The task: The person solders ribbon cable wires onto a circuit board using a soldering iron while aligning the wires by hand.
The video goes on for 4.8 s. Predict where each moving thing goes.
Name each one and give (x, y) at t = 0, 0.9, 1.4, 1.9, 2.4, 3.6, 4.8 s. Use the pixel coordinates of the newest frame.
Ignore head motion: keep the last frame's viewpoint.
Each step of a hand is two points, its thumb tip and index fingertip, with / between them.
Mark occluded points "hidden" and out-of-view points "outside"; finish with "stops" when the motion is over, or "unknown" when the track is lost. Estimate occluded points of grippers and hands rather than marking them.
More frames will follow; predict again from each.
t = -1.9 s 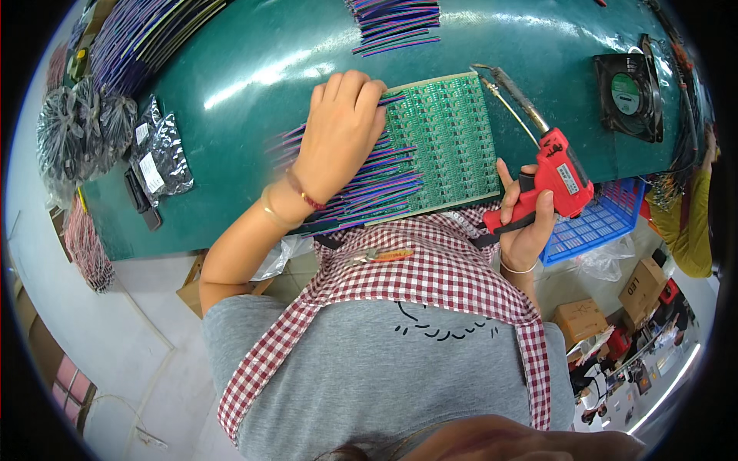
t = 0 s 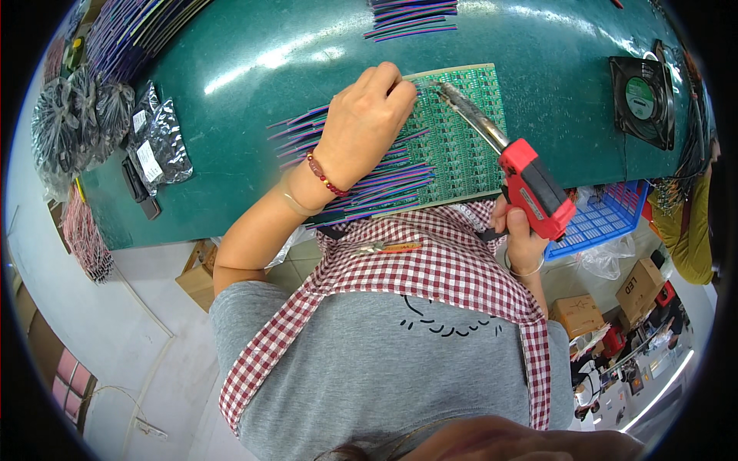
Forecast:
right hand: (506, 208)/(498, 199) (503, 212)/(496, 208) (505, 210)/(497, 208) (509, 214)/(502, 195) (499, 208)/(494, 199) (520, 211)/(513, 178) (502, 214)/(495, 207)

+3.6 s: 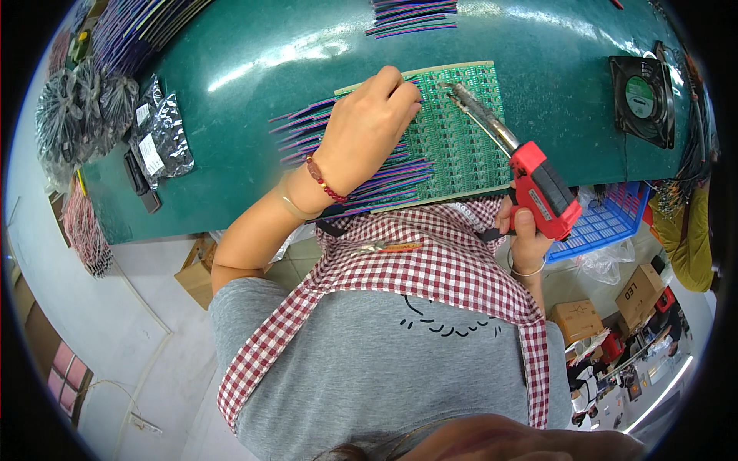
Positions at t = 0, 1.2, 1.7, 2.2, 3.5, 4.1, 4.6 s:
red soldering gun: (534, 174) (518, 180) (525, 182) (517, 181) (531, 186) (549, 179) (550, 183)
left hand: (415, 105)/(411, 99) (413, 106)/(410, 100) (413, 104)/(410, 98) (415, 101)/(413, 95) (414, 102)/(409, 99) (415, 158)/(411, 151) (416, 148)/(413, 140)
right hand: (521, 211)/(515, 179) (503, 214)/(497, 207) (506, 218)/(500, 205) (500, 214)/(498, 206) (510, 217)/(501, 212) (529, 214)/(528, 175) (530, 217)/(527, 179)

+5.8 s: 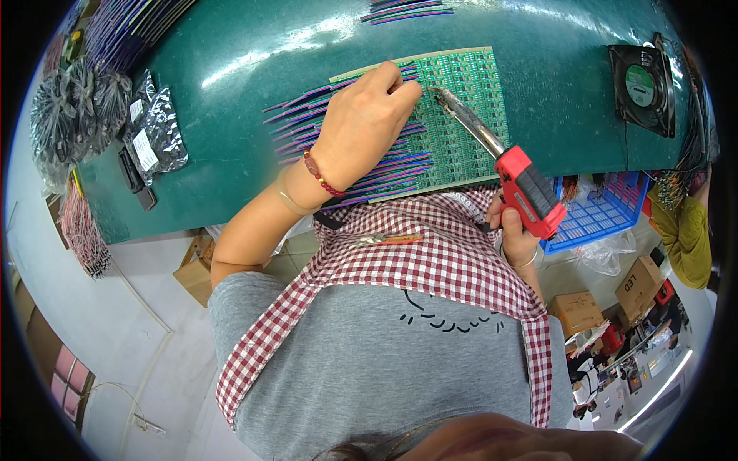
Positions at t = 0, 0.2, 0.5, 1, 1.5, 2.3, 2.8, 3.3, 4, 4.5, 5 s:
red soldering gun: (518, 176) (513, 179) (522, 182) (515, 181) (516, 183) (529, 188) (538, 189) (528, 188) (513, 185) stops
left hand: (408, 102)/(407, 97) (409, 101)/(407, 97) (409, 99)/(407, 96) (410, 99)/(409, 94) (412, 98)/(409, 93) (412, 98)/(407, 95) (402, 124)/(401, 117) (407, 110)/(408, 102) (406, 109)/(406, 105) (410, 105)/(409, 99) unknown
right hand: (502, 210)/(494, 197) (497, 211)/(490, 203) (504, 217)/(496, 202) (498, 213)/(492, 205) (499, 215)/(493, 206) (505, 219)/(496, 214) (517, 223)/(504, 199) (508, 217)/(500, 208) (495, 217)/(490, 206) stops

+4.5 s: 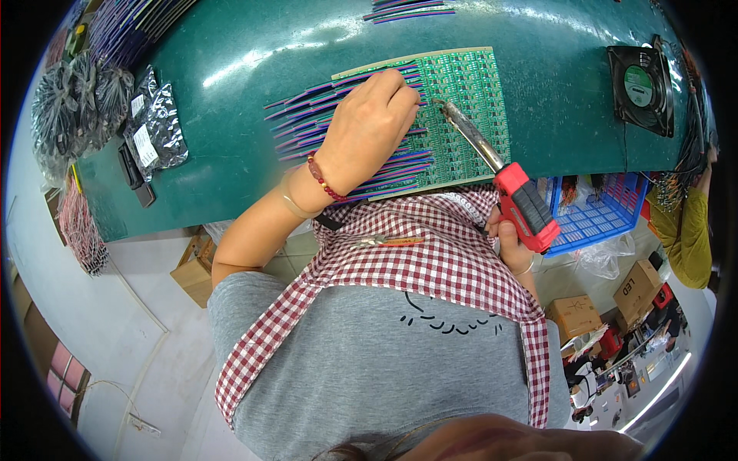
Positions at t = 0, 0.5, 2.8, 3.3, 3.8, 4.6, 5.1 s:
red soldering gun: (517, 192) (515, 194) (518, 189) (519, 190) (545, 187) (639, 209) (647, 257)
right hand: (496, 224)/(491, 214) (495, 223)/(491, 215) (499, 218)/(494, 210) (496, 220)/(493, 213) (523, 219)/(515, 195) (628, 231)/(616, 187) (638, 269)/(637, 226)

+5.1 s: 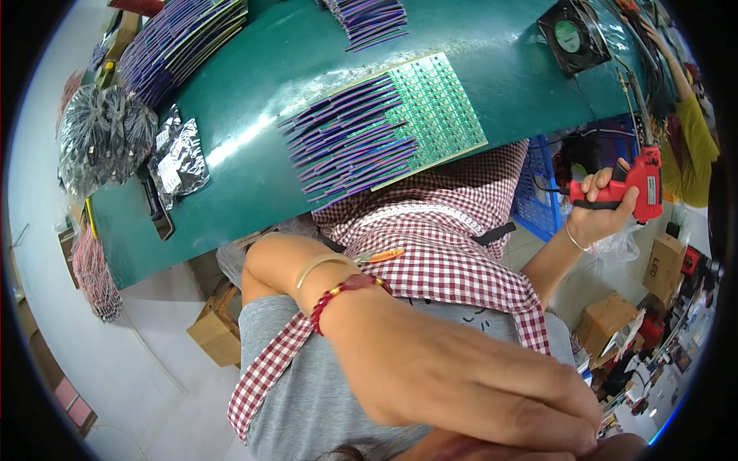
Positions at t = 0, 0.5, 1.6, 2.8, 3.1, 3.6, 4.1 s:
red soldering gun: (642, 179) (703, 152) (577, 97) (597, 88) (625, 143) (615, 147) (616, 159)
left hand: (476, 454)/(551, 446) (473, 333)/(511, 331) (531, 152)/(542, 123) (556, 140)/(556, 107) (583, 170)/(589, 130) (579, 175)/(585, 139) (577, 180)/(583, 146)
right hand: (639, 194)/(622, 159) (700, 156)/(688, 135) (561, 164)/(583, 149) (561, 251)/(574, 243) (513, 208)/(541, 185) (551, 250)/(548, 232) (555, 278)/(557, 267)

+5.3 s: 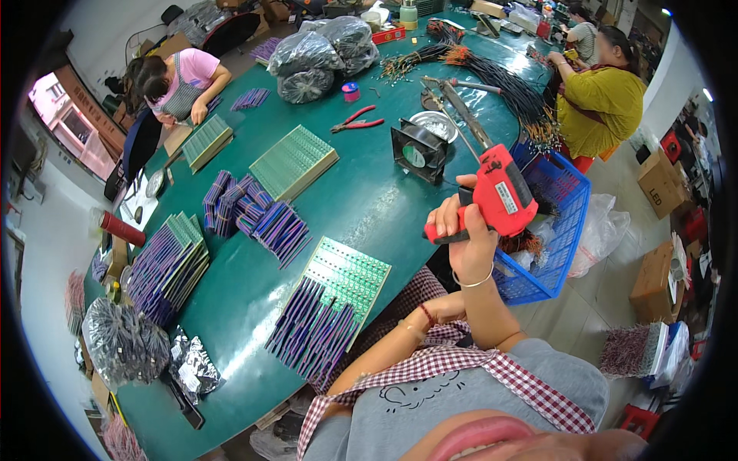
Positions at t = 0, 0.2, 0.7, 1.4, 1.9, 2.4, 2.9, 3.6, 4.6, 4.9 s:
red soldering gun: (498, 190) (475, 201) (470, 202) (465, 206) (456, 198) (479, 194) (491, 194) (492, 208) (453, 216) (441, 231)
left hand: (486, 301)/(496, 303) (483, 300)/(494, 302) (471, 289)/(480, 289) (466, 296)/(473, 293) (468, 305)/(475, 302) (349, 433)/(362, 404) outside (378, 363)/(359, 326) (333, 318)/(329, 304) (328, 306)/(322, 304)
right hand: (474, 209)/(459, 179) (453, 221)/(438, 195) (455, 220)/(439, 202) (448, 224)/(433, 208) (441, 220)/(425, 206) (467, 210)/(451, 198) (478, 210)/(463, 199) (495, 218)/(466, 211) (462, 227)/(431, 228) (448, 245)/(422, 244)

